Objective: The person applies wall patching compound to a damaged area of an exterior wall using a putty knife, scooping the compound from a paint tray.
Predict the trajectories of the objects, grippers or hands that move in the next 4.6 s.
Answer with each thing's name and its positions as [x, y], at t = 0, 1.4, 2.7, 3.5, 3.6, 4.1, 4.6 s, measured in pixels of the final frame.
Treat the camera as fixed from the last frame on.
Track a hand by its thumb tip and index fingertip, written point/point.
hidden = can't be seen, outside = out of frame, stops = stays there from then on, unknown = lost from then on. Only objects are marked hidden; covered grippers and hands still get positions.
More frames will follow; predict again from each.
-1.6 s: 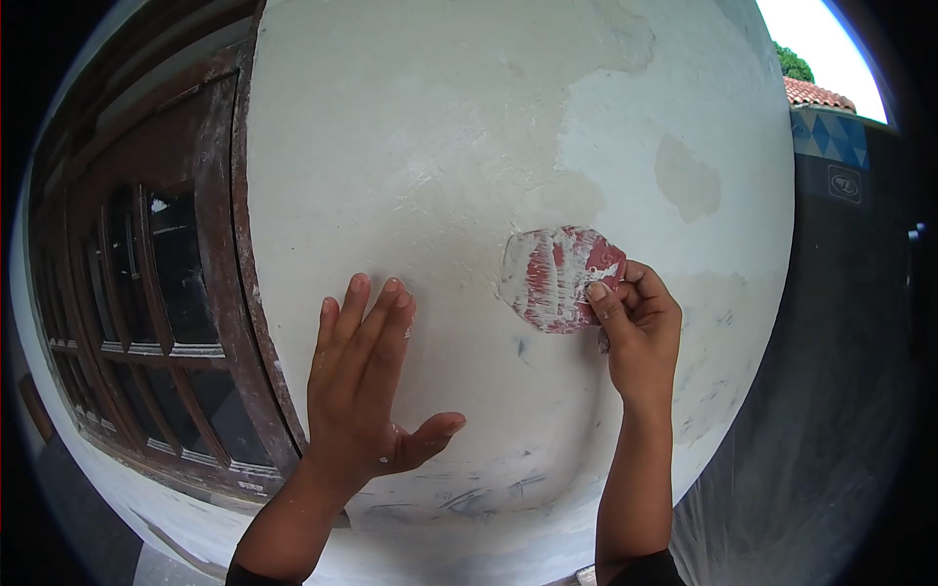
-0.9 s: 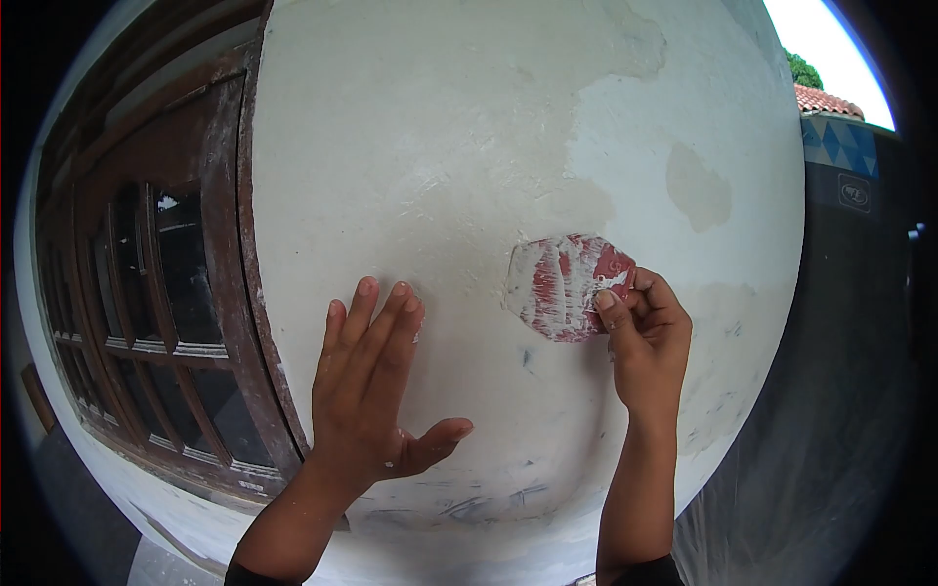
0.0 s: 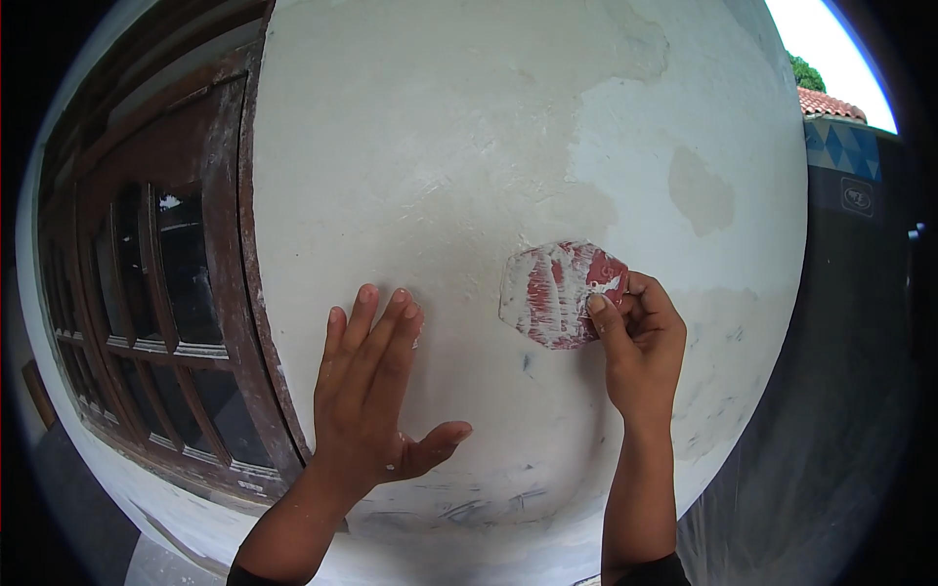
red plastic putty scraper: [563, 294] [572, 272] [565, 288] [505, 337] [514, 350] [507, 350] [504, 317]
left hand: [475, 422]/[411, 311] [477, 417]/[409, 311] [437, 435]/[373, 311] [409, 435]/[345, 322] [409, 436]/[345, 323] unknown
right hand: [596, 299]/[601, 279] [606, 276]/[613, 271] [600, 299]/[604, 296] [515, 389]/[493, 355] [516, 402]/[497, 369] [508, 401]/[491, 369] [507, 375]/[495, 339]

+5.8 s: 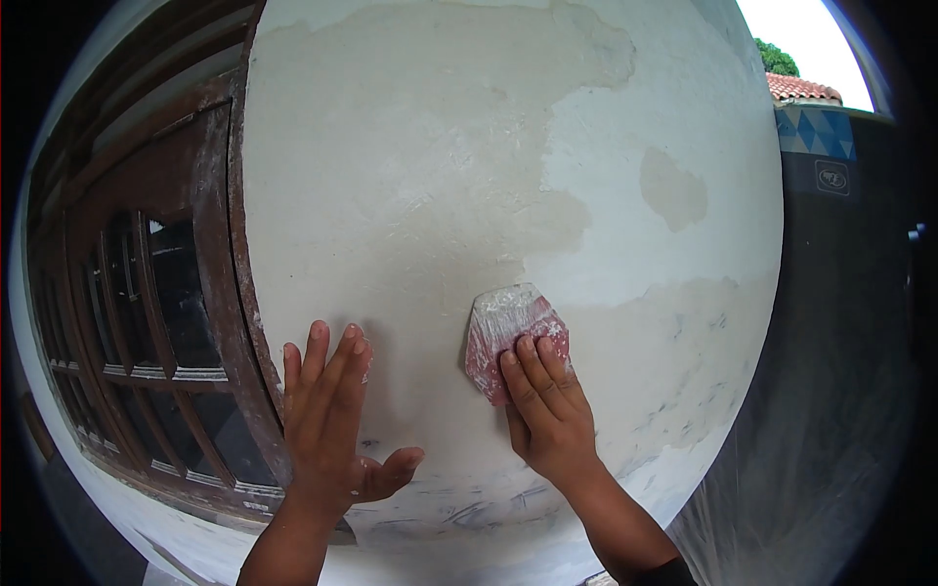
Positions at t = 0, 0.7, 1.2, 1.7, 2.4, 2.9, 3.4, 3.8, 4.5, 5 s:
red plastic putty scraper: [514, 341] [493, 340] [529, 387] [520, 364] [516, 349] [497, 345] [517, 378] [526, 378] [551, 366] [535, 344]
right hand: [514, 395]/[504, 358] [497, 392]/[480, 359] [524, 430]/[515, 404] [531, 409]/[510, 381] [520, 402]/[501, 369] [509, 404]/[489, 372] [521, 420]/[504, 396] [530, 418]/[514, 394] [551, 409]/[540, 382] [542, 394]/[530, 366]

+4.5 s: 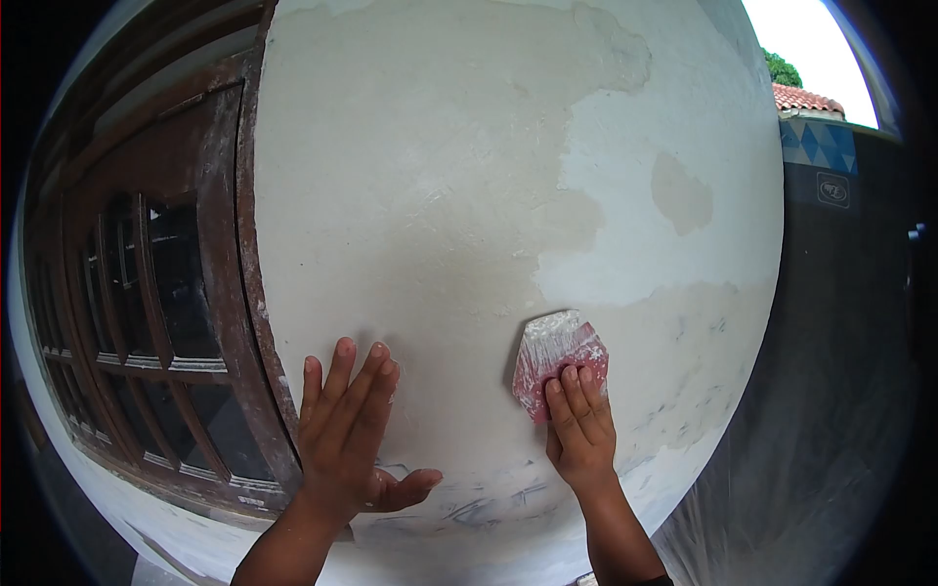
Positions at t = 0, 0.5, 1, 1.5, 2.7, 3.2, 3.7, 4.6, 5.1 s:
red plastic putty scraper: [558, 363] [544, 341] [555, 356] [532, 338] [518, 367] [628, 512] [700, 578] outside outside
left hand: [446, 471]/[388, 365] [453, 461]/[397, 356] [449, 463]/[391, 360] [463, 458]/[408, 356] [430, 492]/[379, 389] outside/[501, 553] outside outside outside
right hand: [557, 405]/[549, 379] [550, 390]/[539, 362] [557, 401]/[547, 373] [539, 386]/[526, 355] [518, 410]/[509, 382] [646, 532]/[639, 517] outside/[705, 580] outside outside

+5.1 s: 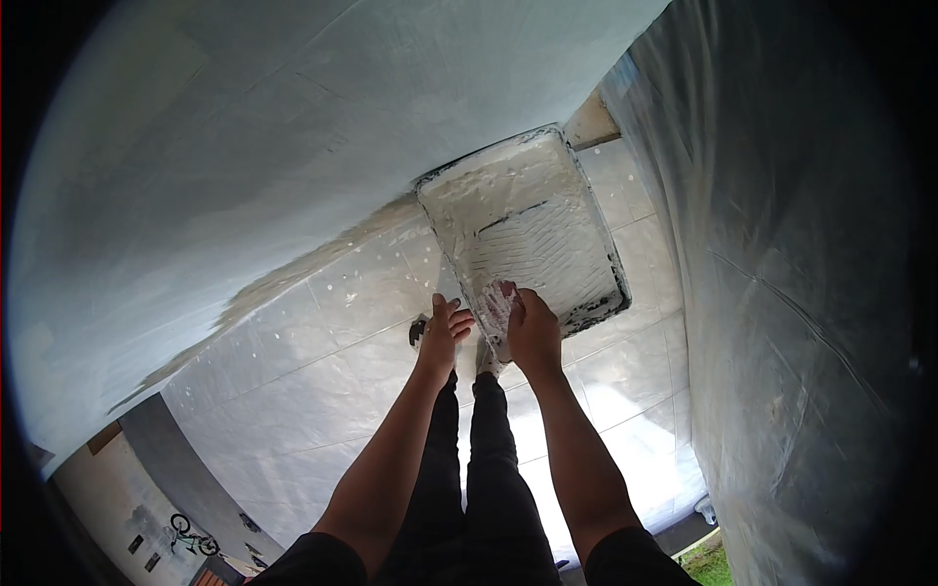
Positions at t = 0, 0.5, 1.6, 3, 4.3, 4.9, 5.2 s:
red plastic putty scraper: [500, 306] [493, 305] [493, 303] [488, 306] [515, 306] [543, 316] [594, 298]
right hand: [516, 303]/[517, 293] [511, 303]/[512, 292] [514, 294]/[517, 285] [509, 303]/[510, 294] [533, 308]/[533, 298] [557, 319]/[560, 309] [608, 300]/[612, 290]

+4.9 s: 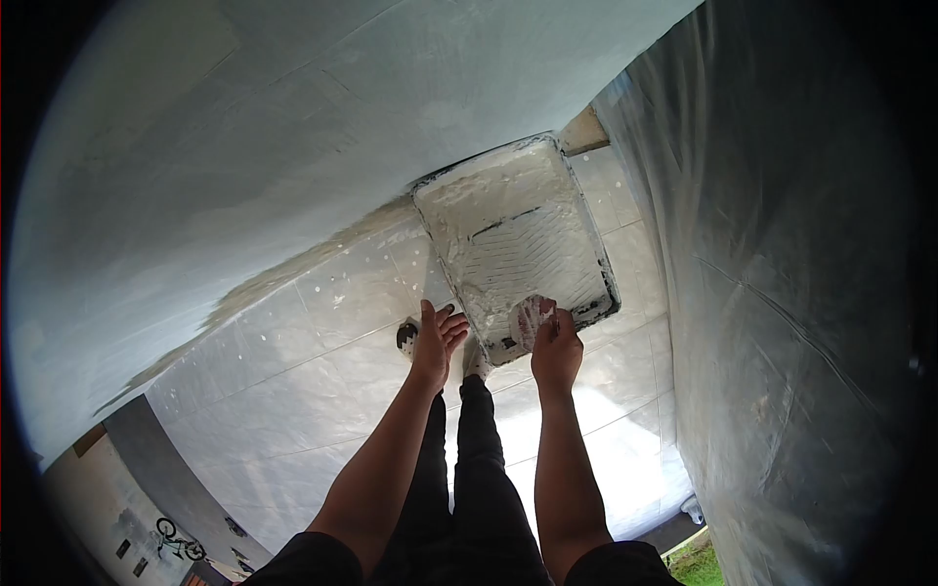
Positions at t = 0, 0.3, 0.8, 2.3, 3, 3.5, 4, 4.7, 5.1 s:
red plastic putty scraper: [535, 319] [586, 302] [534, 306] [516, 314] [505, 305] [495, 315] [495, 319] [550, 359] outside
right hand: [549, 323]/[551, 313] [599, 304]/[603, 295] [532, 325]/[526, 309] [533, 316]/[532, 304] [521, 306]/[520, 296] [509, 312]/[508, 302] [512, 313]/[510, 308] [580, 390]/[578, 353] outside

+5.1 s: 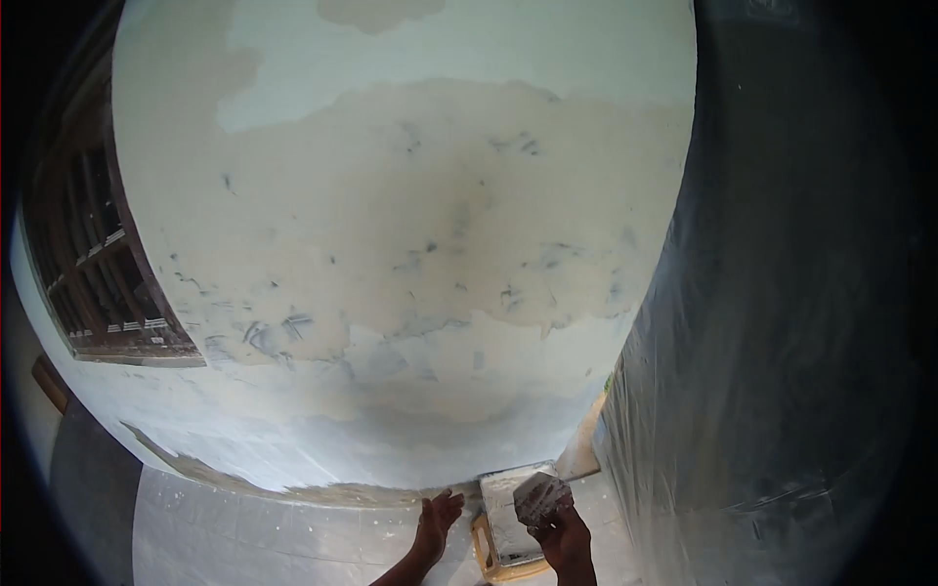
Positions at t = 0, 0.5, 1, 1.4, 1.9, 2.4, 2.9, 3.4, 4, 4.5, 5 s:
red plastic putty scraper: [542, 501] [393, 354] [190, 118] [233, 70] [251, 62] [259, 54] [261, 72] [248, 60] [256, 58] [260, 71] [257, 52]
left hand: [421, 497]/[449, 489] [170, 389]/[215, 312] [112, 263]/[128, 166] [170, 227]/[164, 147] [189, 207]/[181, 123] [185, 217]/[181, 128] [182, 220]/[178, 130] [182, 221]/[180, 132] [178, 233]/[177, 144] stops
right hand: [565, 502]/[551, 492] [444, 361]/[417, 339] [198, 161]/[184, 122] [246, 109]/[223, 81] [272, 97]/[245, 72] [281, 92]/[249, 66] [280, 107]/[252, 81] [269, 95]/[243, 65] [268, 106]/[245, 71] [276, 110]/[249, 77] [273, 97]/[248, 62]

